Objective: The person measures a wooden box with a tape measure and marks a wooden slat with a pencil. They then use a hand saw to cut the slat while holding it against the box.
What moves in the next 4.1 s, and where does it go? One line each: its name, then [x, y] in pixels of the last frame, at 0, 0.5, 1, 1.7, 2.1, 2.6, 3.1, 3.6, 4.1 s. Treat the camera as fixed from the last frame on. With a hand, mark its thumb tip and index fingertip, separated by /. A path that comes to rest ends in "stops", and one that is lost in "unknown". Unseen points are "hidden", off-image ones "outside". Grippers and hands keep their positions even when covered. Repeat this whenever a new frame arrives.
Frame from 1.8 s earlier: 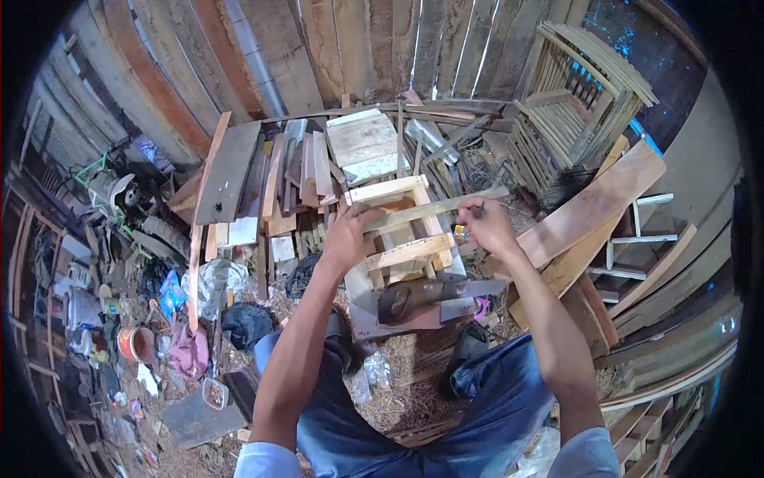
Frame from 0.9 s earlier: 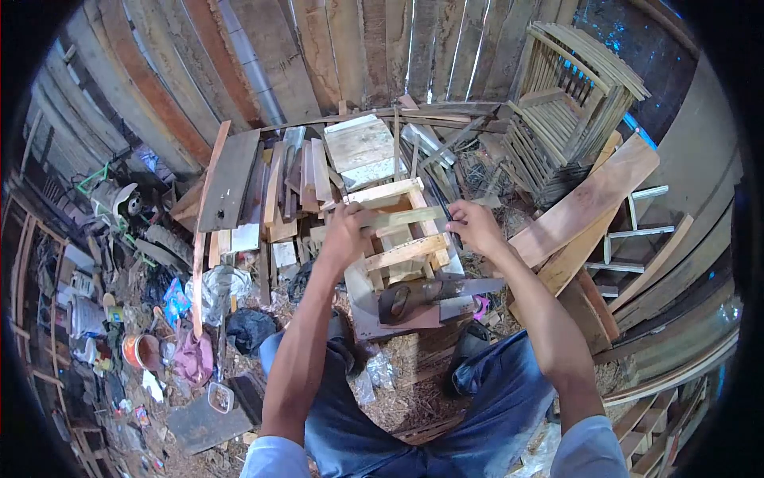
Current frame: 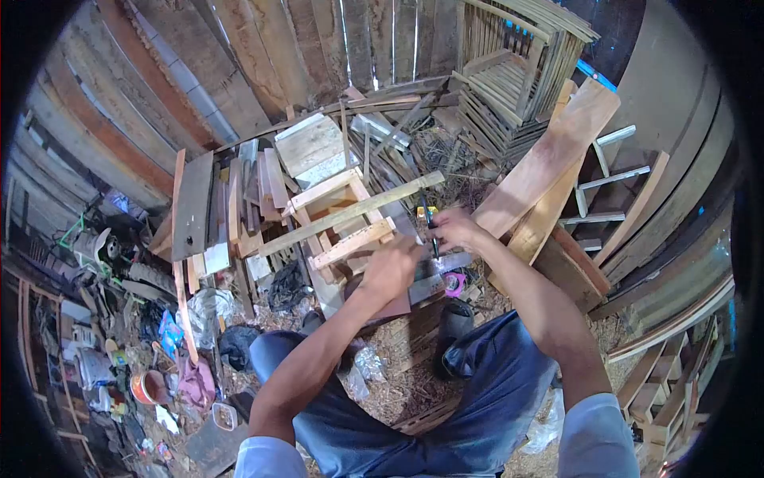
long pale wooden slat: [352, 212] [352, 212] [352, 212] [352, 212] [347, 215] [406, 200] [403, 208] [408, 221] [390, 236]
hand saw with wooden handle: [418, 268] [401, 282] [403, 279] [426, 165] [413, 154] [413, 155] [411, 189] [401, 211] [371, 219]
dark pencil: [432, 231] [411, 243] [405, 249] [405, 254] stops
left hand: [414, 260]/[420, 249] [384, 285]/[380, 264] [390, 284]/[389, 274] [394, 210]/[396, 207] [337, 214]/[331, 195] [381, 226]/[376, 210] [369, 222]/[359, 224] [381, 243]/[363, 222] [356, 266]/[338, 246]
right hand: [423, 234]/[426, 233] [407, 260]/[413, 253] [418, 278]/[409, 262] [399, 254]/[411, 236] [413, 192]/[423, 192] [431, 194]/[440, 205] [441, 236]/[442, 259] [427, 257]/[429, 284] [395, 262]/[404, 282]

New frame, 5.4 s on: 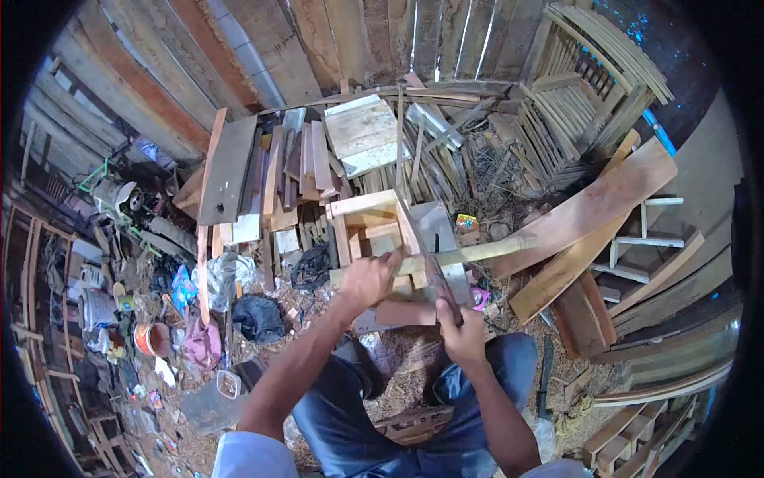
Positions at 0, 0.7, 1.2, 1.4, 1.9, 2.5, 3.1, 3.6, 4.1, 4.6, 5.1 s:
hand saw with wooden handle: [429, 263] [432, 282] [426, 286] [423, 284] [413, 286] [415, 300] [424, 318] [419, 321] [417, 306] [405, 279] [413, 290]
left hand: [391, 271]/[395, 255] [389, 269]/[391, 250] [408, 264]/[390, 265] [405, 274]/[388, 267] [406, 272]/[388, 264] [405, 268]/[389, 261] [405, 269]/[390, 261] [401, 264]/[389, 259] stops
right hand: [440, 303]/[440, 321] [445, 324]/[445, 340] [440, 331]/[442, 348] [439, 333]/[438, 352] [429, 340]/[432, 348] [428, 352]/[432, 358] [432, 368]/[435, 371] [430, 368]/[434, 376] [432, 359]/[436, 364] [418, 324]/[427, 336] [422, 333]/[430, 339]

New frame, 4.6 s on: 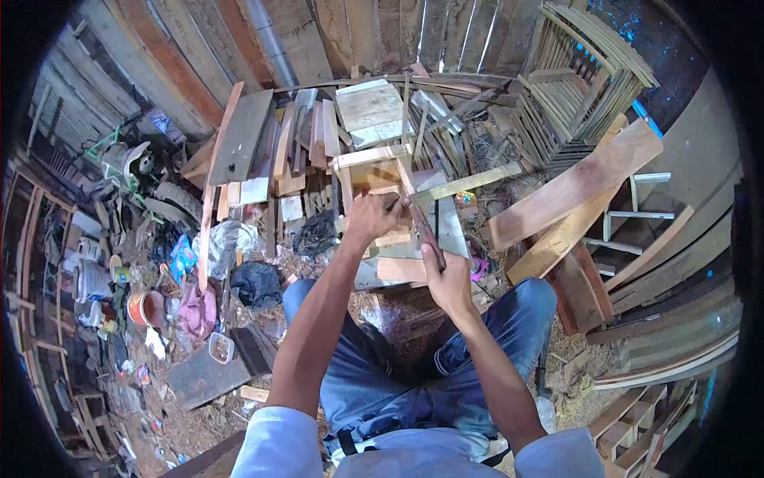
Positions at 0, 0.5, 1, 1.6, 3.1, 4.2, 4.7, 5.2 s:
long pale wooden slat: [430, 195] [428, 195] [429, 196] [430, 196] [430, 195] [430, 193] [433, 192] [444, 187]
hand saw with wooden handle: [413, 206] [420, 218] [428, 242] [431, 248] [435, 256] [434, 253] [438, 260] [461, 251]
left hand: [407, 201]/[396, 202] [407, 202]/[397, 203] [408, 202]/[396, 204] [412, 201]/[398, 202] [392, 220]/[391, 204] [398, 219]/[391, 207] [403, 214]/[394, 199] [416, 212]/[405, 190]
right hand: [425, 247]/[432, 267] [429, 259]/[435, 272] [443, 294]/[445, 300] [445, 301]/[446, 305] [449, 308]/[452, 321] [453, 311]/[458, 328] [457, 320]/[460, 331] [482, 318]/[481, 326]

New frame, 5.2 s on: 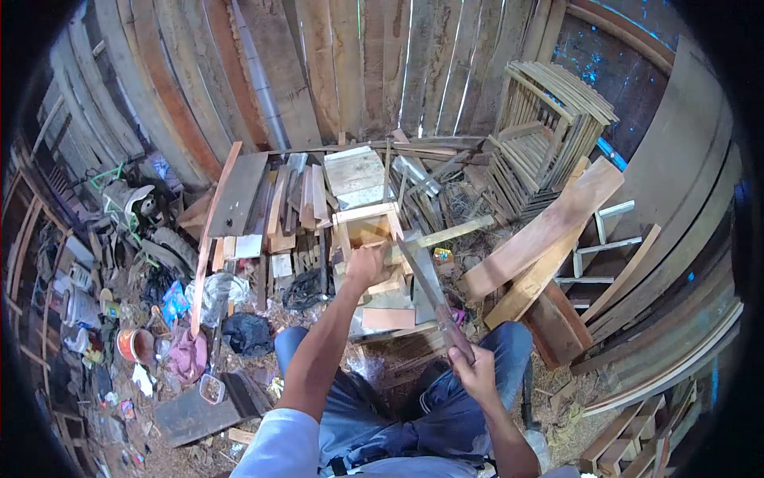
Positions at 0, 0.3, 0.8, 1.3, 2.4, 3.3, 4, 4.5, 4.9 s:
long pale wooden slat: [418, 244] [420, 260] [431, 253] [426, 251] [419, 252] [418, 246] [426, 251] stops
hand saw with wooden handle: [431, 295] [448, 292] [428, 281] [425, 283] [403, 256] [419, 284] [422, 280] [438, 283] [432, 285]
left hand: [394, 266]/[384, 248] [396, 271]/[388, 253] [401, 273]/[396, 252] [398, 272]/[392, 254] [384, 267]/[385, 260] [401, 260]/[391, 254] [403, 269]/[392, 250] [410, 265]/[401, 247] [407, 264]/[397, 248]
right hand: [452, 350]/[454, 358] [464, 343]/[467, 355] [440, 326]/[445, 339] [435, 327]/[442, 341] [413, 296]/[417, 312] [427, 328]/[431, 342] [437, 324]/[440, 342] [450, 327]/[449, 342] [444, 325]/[447, 340]

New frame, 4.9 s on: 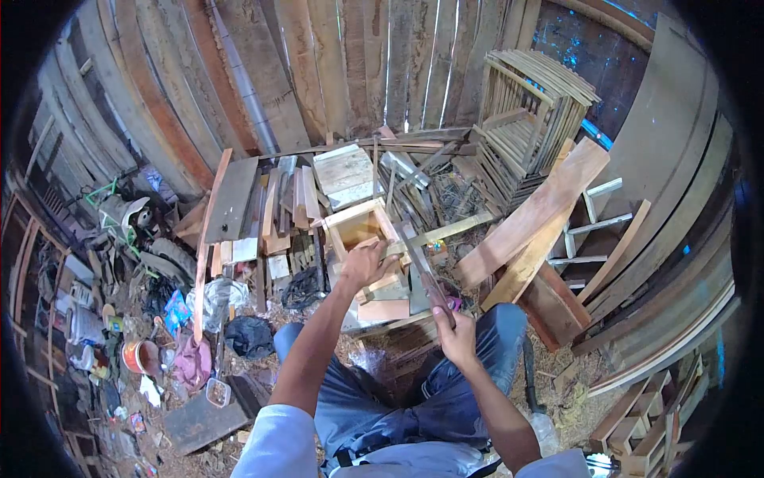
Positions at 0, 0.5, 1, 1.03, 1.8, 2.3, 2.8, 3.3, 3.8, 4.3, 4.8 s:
long pale wooden slat: [415, 241] [411, 241] [409, 236] [415, 235] [413, 240] [410, 241] [411, 235] [414, 243] [416, 241] [402, 236] [388, 243]
hand saw with wooden handle: [423, 271] [406, 254] [415, 279] [414, 280] [415, 269] [416, 270] [422, 280] [409, 260] [409, 260] [392, 258] [374, 257]
open wooden box: [365, 241] [365, 241] [365, 241] [365, 241] [365, 241] [365, 241] [365, 241] [365, 241] [365, 241] [353, 247] [338, 244]
left hand: [398, 253]/[387, 239] [397, 254]/[387, 241] [398, 249]/[387, 238] [398, 250]/[387, 238] [398, 254]/[389, 242] [399, 253]/[389, 242] [398, 255]/[387, 244] [397, 256]/[387, 243] [399, 255]/[389, 239] [360, 259]/[368, 242] [347, 263]/[353, 242]
right hand: [437, 309]/[441, 324] [419, 288]/[422, 301] [427, 319]/[432, 335] [428, 319]/[433, 335] [430, 313]/[435, 329] [431, 314]/[435, 329] [432, 319]/[437, 336] [423, 299]/[430, 314] [418, 298]/[422, 312] [410, 298]/[420, 311] [392, 298]/[398, 313]

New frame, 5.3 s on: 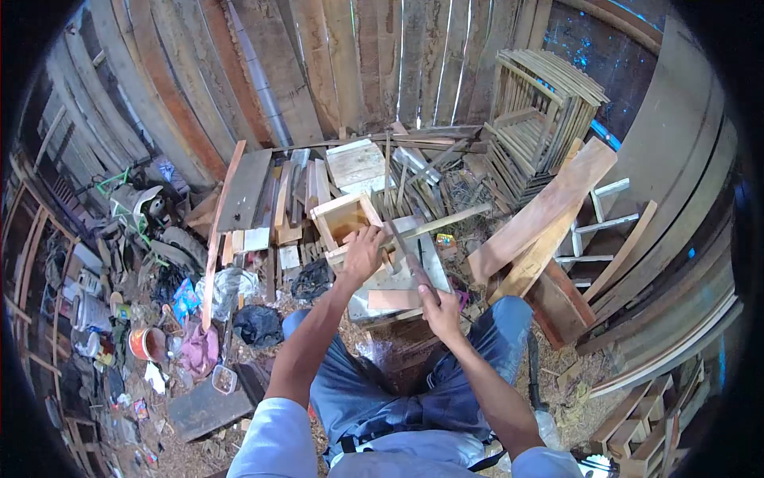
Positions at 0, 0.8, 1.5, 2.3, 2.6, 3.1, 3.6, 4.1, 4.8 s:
long pale wooden slat: [409, 233] [420, 245] [396, 232] [393, 229] [390, 230] stops
hand saw with wooden handle: [409, 258] [438, 240] [399, 255] [394, 253] [388, 256] [390, 270] [393, 268] [401, 246] [387, 252]
left hand: [379, 251]/[382, 235] [389, 257]/[391, 239] [375, 253]/[363, 234] stops
right hand: [422, 287]/[424, 306] [444, 283]/[452, 294] [414, 298]/[421, 307] [407, 292]/[415, 305] [403, 291]/[409, 309] [402, 303]/[411, 317] [407, 304]/[415, 316] [425, 307]/[425, 326] [403, 287]/[406, 307]

